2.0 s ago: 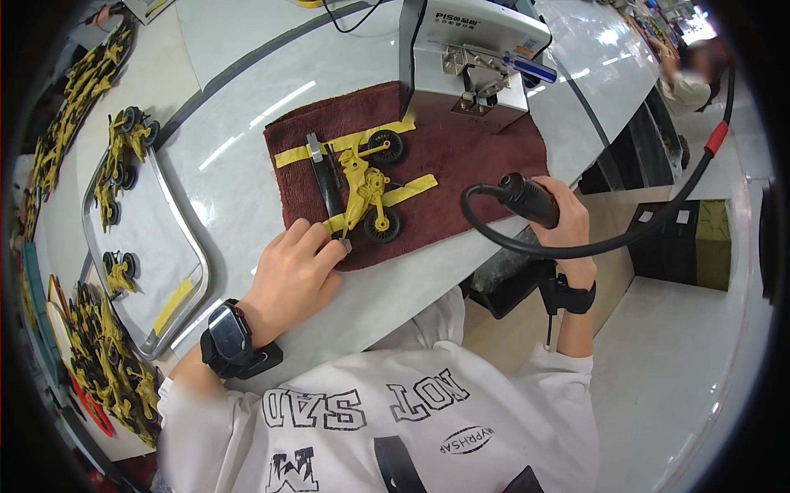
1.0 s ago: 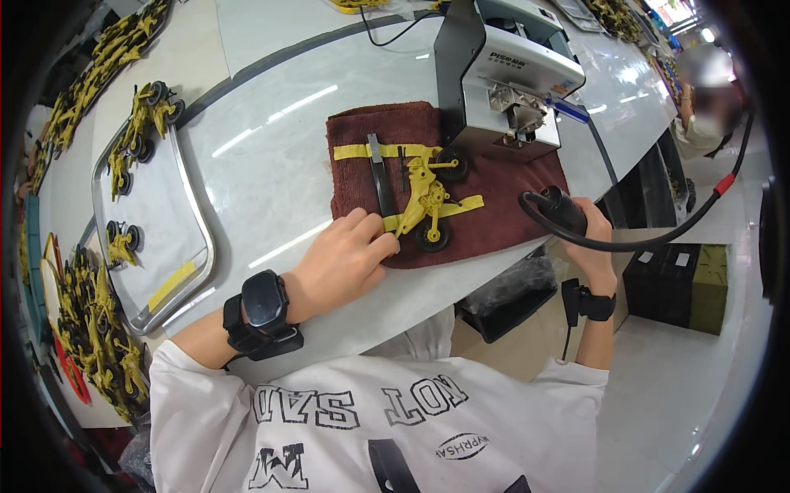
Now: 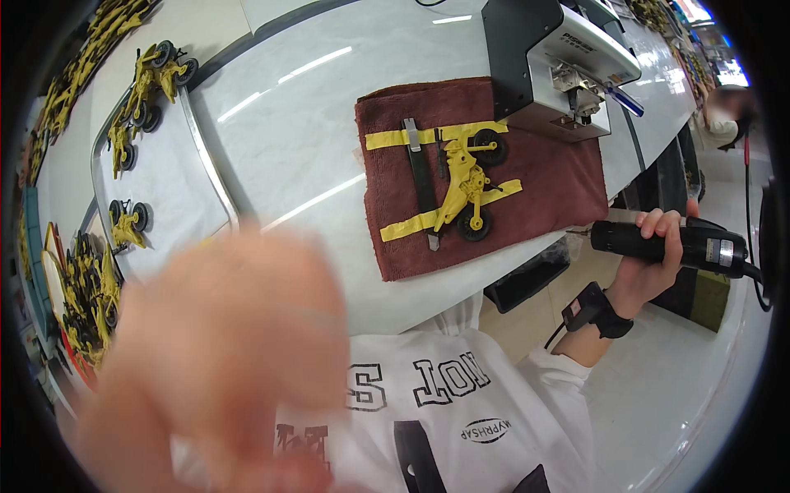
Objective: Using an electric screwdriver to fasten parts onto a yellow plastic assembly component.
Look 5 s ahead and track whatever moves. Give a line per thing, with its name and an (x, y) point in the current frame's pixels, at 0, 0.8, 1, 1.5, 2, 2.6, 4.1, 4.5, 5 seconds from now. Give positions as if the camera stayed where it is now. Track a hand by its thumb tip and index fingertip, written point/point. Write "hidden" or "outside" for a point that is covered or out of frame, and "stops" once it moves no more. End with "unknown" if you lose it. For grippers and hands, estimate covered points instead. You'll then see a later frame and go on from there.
black electric screwdriver: (667, 244) (655, 206) (656, 208) (654, 209) (715, 217) (684, 174) (562, 105) (488, 285) (445, 264)
yellow toy motorcycle: (465, 180) (457, 178) (460, 180) (454, 180) (454, 181) (454, 175) (440, 183) (405, 215) hidden
left hand: (398, 304)/(423, 221) (449, 227)/(462, 150) (454, 229)/(467, 150) (443, 236)/(451, 150) (442, 236)/(450, 152) (448, 238)/(446, 150) (450, 227)/(447, 145) (487, 140)/(449, 49) unknown
right hand: (675, 227)/(688, 192) (639, 170)/(660, 152) (640, 172)/(661, 154) (641, 173)/(662, 160) (731, 180)/(751, 160) (684, 150)/(698, 96) (608, 60)/(603, 74) (448, 334)/(454, 240) (377, 309)/(399, 213)

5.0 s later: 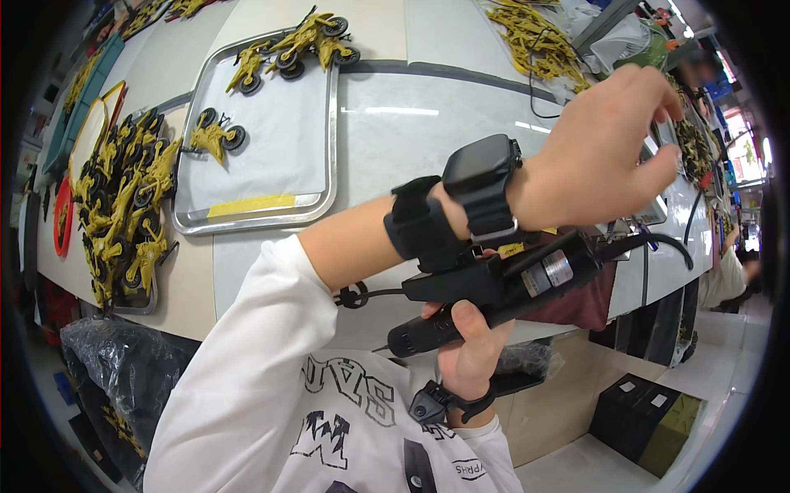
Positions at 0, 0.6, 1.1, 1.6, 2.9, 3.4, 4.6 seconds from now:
black electric screwdriver: (500, 293) (510, 238) (489, 269) (485, 265) (437, 268) (597, 338) (702, 280)
left hand: (672, 163)/(666, 118) (707, 350)/(698, 358) (764, 229)/(754, 274) (658, 28)/(665, 46) (543, 236)/(554, 228) (515, 225)/(517, 217) (471, 299)/(497, 229)
right hand: (444, 305)/(479, 251) (455, 307)/(456, 274) (461, 293)/(456, 262) (478, 290)/(457, 238) (368, 327)/(397, 235) (617, 338)/(627, 291) (734, 288)/(733, 258)

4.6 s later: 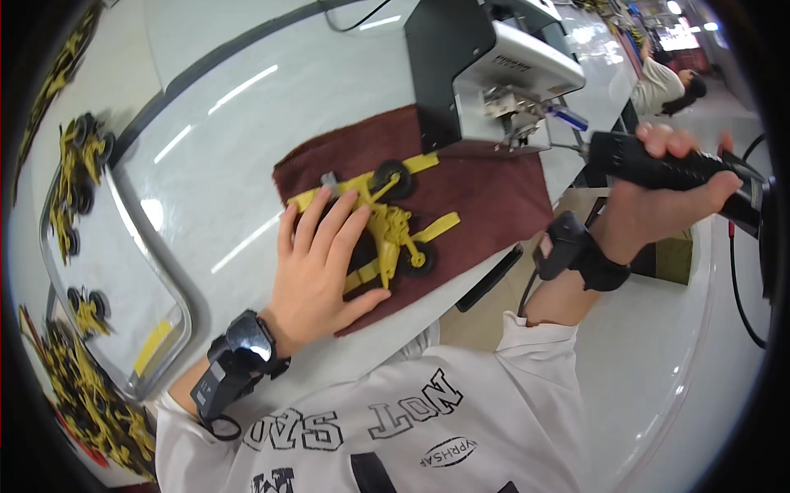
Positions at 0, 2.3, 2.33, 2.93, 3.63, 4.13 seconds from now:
black electric screwdriver: (679, 173) (551, 282) (544, 281) (540, 336) (477, 340) (620, 272)
yellow toy motorcycle: (386, 228) (411, 220) (410, 220) (417, 221) stops
left hand: (385, 294)/(365, 210) (389, 286)/(398, 234) (389, 287)/(396, 236) (391, 289)/(386, 196) stops
right hand: (732, 195)/(716, 138) (558, 301)/(625, 139) (541, 291)/(604, 128) (536, 393)/(635, 267) (434, 357)/(497, 277) (673, 296)/(701, 215)

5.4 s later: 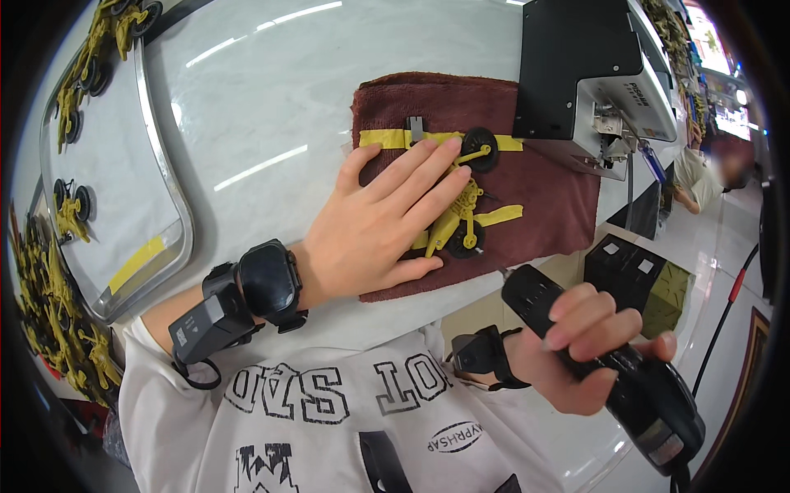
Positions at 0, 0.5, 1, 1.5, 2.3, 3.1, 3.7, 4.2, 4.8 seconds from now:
black electric screwdriver: (607, 364) (608, 329) (598, 322) (630, 285) (622, 290) (616, 327) (723, 232) (661, 304) (660, 258)
yellow toy motorcycle: (458, 201) (462, 202) (483, 214) (396, 231) (89, 235) stops
yellow toy motorcycle: (68, 111) (68, 111) (68, 111) (68, 111) (87, 98) (445, 182) (452, 187) (458, 187) (459, 197)
left hand: (429, 262)/(463, 172) (431, 263)/(471, 175) (449, 265)/(488, 186) (376, 288)/(400, 174) (82, 125)/(82, 70) (444, 228)/(463, 134) (443, 249)/(460, 155) (441, 250)/(466, 149) (438, 253)/(456, 157)
right hand: (606, 400)/(680, 332) (583, 343)/(641, 287) (645, 360)/(667, 311) (628, 276)/(649, 225) (633, 292)/(632, 249) (615, 318)/(625, 277) (750, 239)/(754, 210) (693, 336)/(712, 240) (685, 288)/(704, 154)

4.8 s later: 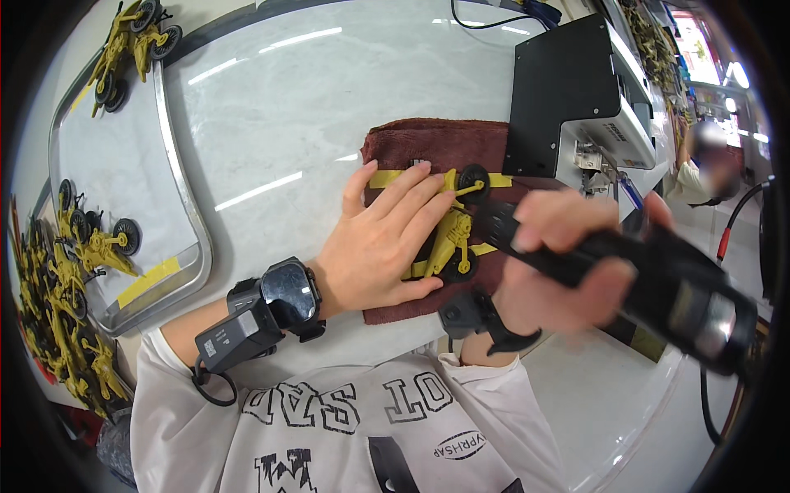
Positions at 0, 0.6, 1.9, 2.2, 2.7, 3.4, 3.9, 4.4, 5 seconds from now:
black electric screwdriver: (620, 277) (630, 299) (638, 204) (630, 196) (706, 295) (622, 329) (619, 290) (626, 287) (693, 246)
yellow toy motorcycle: (452, 228) (446, 227) (450, 231) (451, 232) (449, 231) (452, 230) (453, 230) (449, 231) (469, 230)
left hand: (433, 278)/(449, 194) (432, 277)/(455, 193) (435, 280)/(461, 205) (437, 283)/(463, 202) (435, 278)/(470, 204) (434, 280)/(465, 190) (434, 281)/(466, 194) (433, 279)/(462, 202) (438, 279)/(460, 199)
right hand: (639, 300)/(664, 186) (618, 295)/(671, 216) (639, 182)/(647, 137) (601, 162)/(622, 127) (733, 289)/(742, 253) (632, 354)/(687, 258) (613, 282)/(649, 217) (588, 271)/(652, 217) (699, 214)/(715, 196)

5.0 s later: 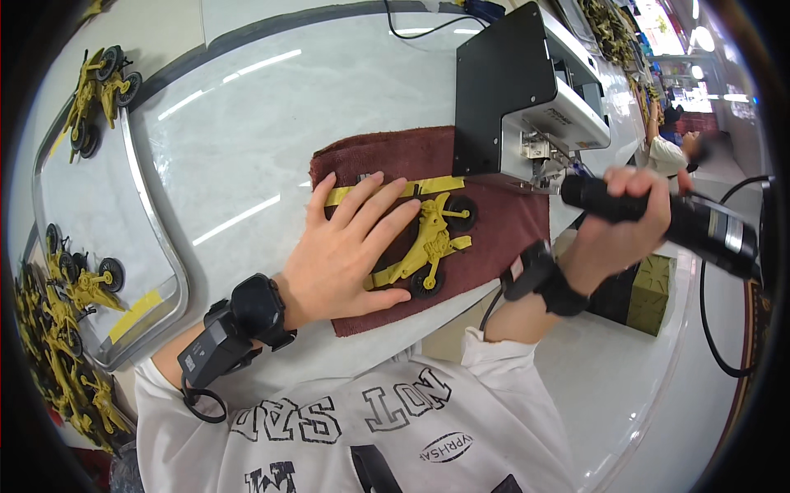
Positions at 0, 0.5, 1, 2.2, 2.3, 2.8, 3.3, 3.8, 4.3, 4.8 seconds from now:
black electric screwdriver: (660, 219) (597, 338) (586, 338) (568, 303) (566, 306) (666, 230) (649, 255) (599, 352) (543, 338) (545, 359)
yellow toy motorcycle: (430, 237) (435, 248) (407, 230) stops
left hand: (404, 287)/(414, 208) (394, 272)/(461, 209) (400, 276)/(410, 192) (401, 278)/(410, 194) (400, 277)/(411, 193) (404, 277)/(412, 195) stops
right hand: (661, 187)/(679, 166) (595, 356)/(640, 283) (594, 363)/(645, 280) (530, 292)/(584, 242) (522, 293)/(578, 241) (672, 193)/(692, 173) (651, 213)/(681, 195) (612, 431)/(683, 276) (524, 375)/(543, 220) (541, 424)/(604, 281)

